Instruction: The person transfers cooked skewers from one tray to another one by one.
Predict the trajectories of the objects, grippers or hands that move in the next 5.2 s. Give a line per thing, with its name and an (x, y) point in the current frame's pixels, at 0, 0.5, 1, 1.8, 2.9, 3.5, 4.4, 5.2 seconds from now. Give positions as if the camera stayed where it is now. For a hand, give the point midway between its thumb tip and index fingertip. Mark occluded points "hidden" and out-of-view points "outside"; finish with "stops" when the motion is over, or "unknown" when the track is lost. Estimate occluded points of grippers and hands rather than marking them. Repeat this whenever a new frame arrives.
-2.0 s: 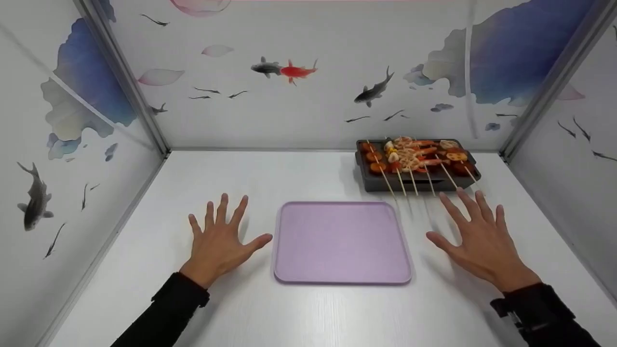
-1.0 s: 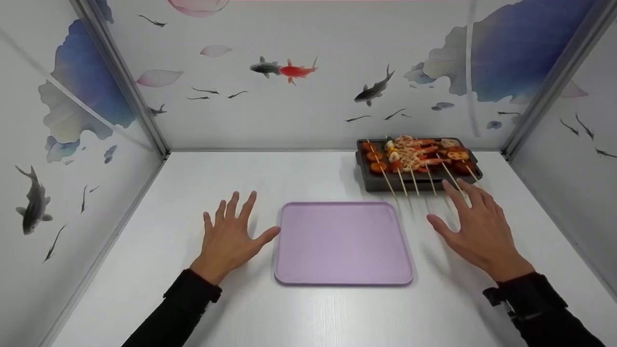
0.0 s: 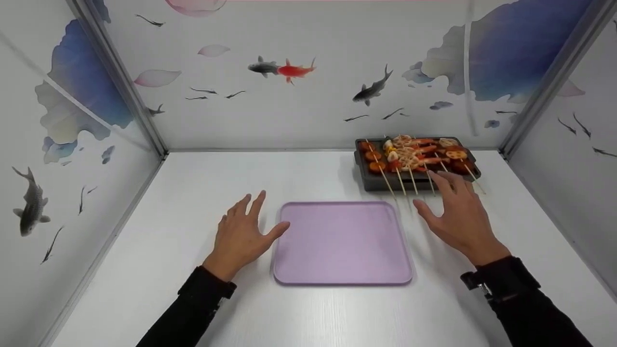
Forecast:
left hand: (279, 210) (285, 210) (288, 209) (291, 212) (284, 222) stops
right hand: (426, 191) (414, 188) (404, 185) (393, 185) (388, 185) (388, 183) (384, 189) (378, 193)

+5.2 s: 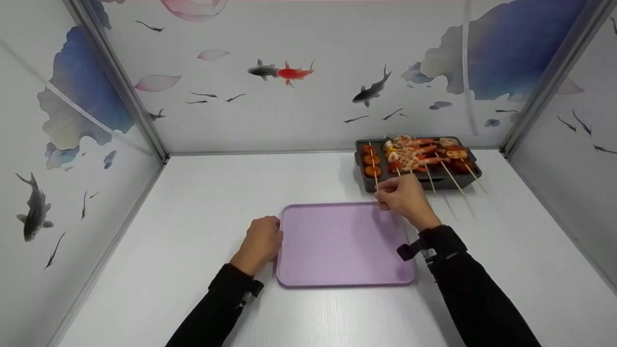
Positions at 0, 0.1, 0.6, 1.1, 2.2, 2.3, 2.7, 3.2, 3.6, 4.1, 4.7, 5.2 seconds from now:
skewer of three round brown slices: (373, 170) (372, 169) (371, 170) (367, 176) (349, 194) (347, 196) (338, 204) (329, 211) (324, 217) (317, 224) (307, 236) (302, 241)
right hand: (379, 194) (379, 194) (378, 196) (373, 203) (357, 224) (355, 226) (347, 236) (339, 243) (335, 249) (329, 255) (319, 266) (313, 272)

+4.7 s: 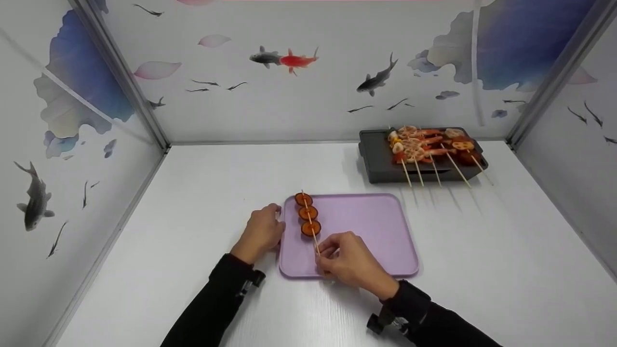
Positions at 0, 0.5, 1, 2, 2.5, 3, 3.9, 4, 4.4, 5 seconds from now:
skewer of three round brown slices: (310, 227) (305, 232) (302, 234) (294, 237) stops
right hand: (322, 258) (316, 263) (311, 266) (297, 271) (298, 269) (301, 267) (310, 249) (311, 247) (313, 238) (323, 222)

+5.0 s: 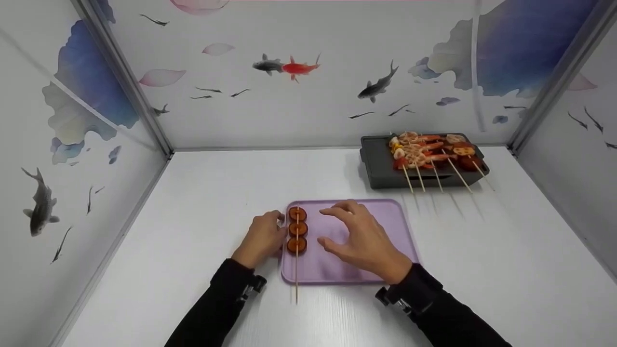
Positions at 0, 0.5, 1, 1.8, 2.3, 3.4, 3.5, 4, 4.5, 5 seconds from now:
right hand: (325, 228) (343, 212) (360, 199) (383, 183) (394, 178) (407, 179) (409, 180) (408, 174) (405, 177) (402, 181)

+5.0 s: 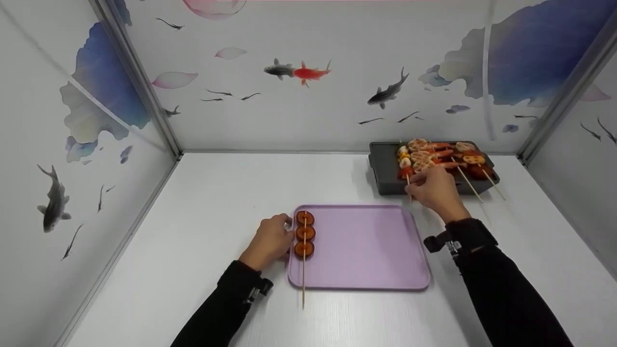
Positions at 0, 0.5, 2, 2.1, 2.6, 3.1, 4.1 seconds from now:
colorful mixed vegetable skewer: (406, 172) (404, 172) (403, 170) (403, 171) (402, 172) (400, 173) (396, 184)
right hand: (411, 188) (410, 189) (409, 188) (409, 188) (409, 189) (407, 193) (403, 205)

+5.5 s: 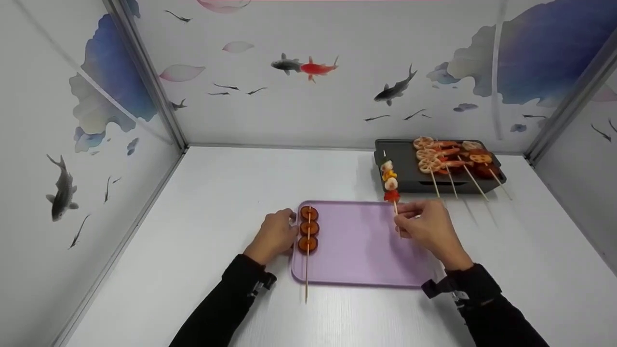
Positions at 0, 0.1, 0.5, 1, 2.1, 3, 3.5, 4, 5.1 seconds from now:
colorful mixed vegetable skewer: (391, 194) (389, 195) (384, 200) (376, 208) (361, 220) (346, 232) (339, 238) (334, 242) (328, 248)
right hand: (400, 217) (398, 218) (394, 223) (388, 231) (373, 244) (360, 257) (352, 263) (346, 266) (335, 273)

